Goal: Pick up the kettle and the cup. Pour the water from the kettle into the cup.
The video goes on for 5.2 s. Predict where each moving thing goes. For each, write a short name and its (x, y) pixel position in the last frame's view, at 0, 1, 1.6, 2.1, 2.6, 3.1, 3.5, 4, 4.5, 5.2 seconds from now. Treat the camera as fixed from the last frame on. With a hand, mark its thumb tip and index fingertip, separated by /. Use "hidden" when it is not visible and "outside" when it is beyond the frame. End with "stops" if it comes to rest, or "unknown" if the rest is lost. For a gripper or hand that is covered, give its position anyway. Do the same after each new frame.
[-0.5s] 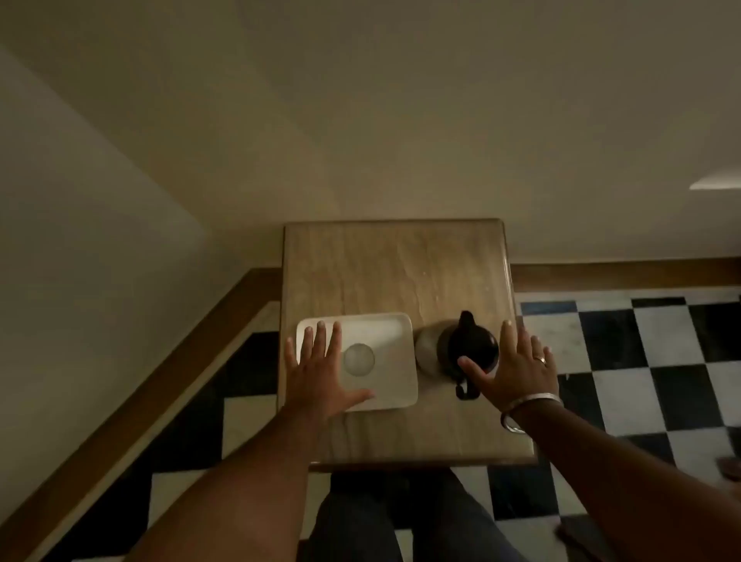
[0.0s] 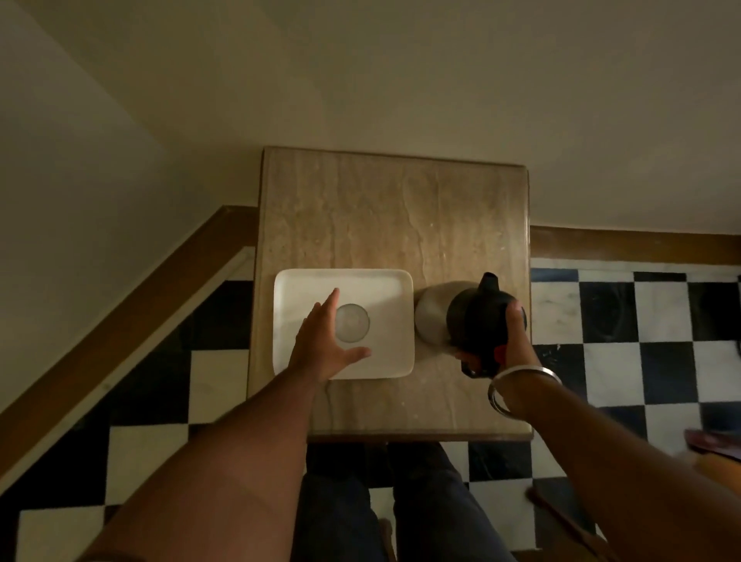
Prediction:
steel kettle with black lid: (470, 320) (488, 305) (611, 279) hidden hidden hidden hidden hidden hidden hidden
clear glass cup: (351, 322) (366, 321) (408, 303) hidden hidden hidden hidden hidden hidden hidden
left hand: (374, 350)/(333, 289) (389, 336)/(360, 303) (446, 343)/(413, 257) unknown
right hand: (504, 300)/(476, 331) (456, 284)/(479, 283) (513, 219)/(545, 214) unknown

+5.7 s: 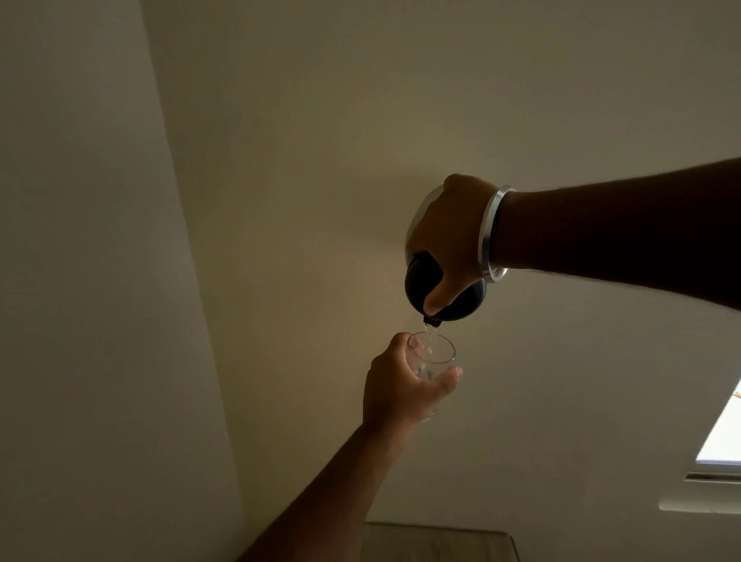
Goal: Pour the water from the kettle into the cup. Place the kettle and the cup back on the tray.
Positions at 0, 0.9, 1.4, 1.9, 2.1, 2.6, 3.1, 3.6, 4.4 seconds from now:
steel kettle with black lid: (447, 260) (446, 249) (445, 250) (448, 250) (449, 253) (459, 299) (479, 459) outside outside
clear glass cup: (430, 370) (429, 368) (432, 369) (434, 371) (438, 370) (432, 385) (396, 478) outside outside
left hand: (461, 369)/(425, 348) (461, 368)/(421, 348) (463, 367)/(424, 345) (466, 368)/(426, 344) (471, 370)/(429, 343) (464, 389)/(426, 359) (423, 501)/(397, 458) outside outside
right hand: (418, 312)/(431, 266) (418, 306)/(435, 259) (418, 307)/(433, 258) (425, 308)/(432, 262) (425, 309)/(435, 261) (414, 330)/(441, 296) (436, 405)/(478, 419) (472, 529)/outside outside

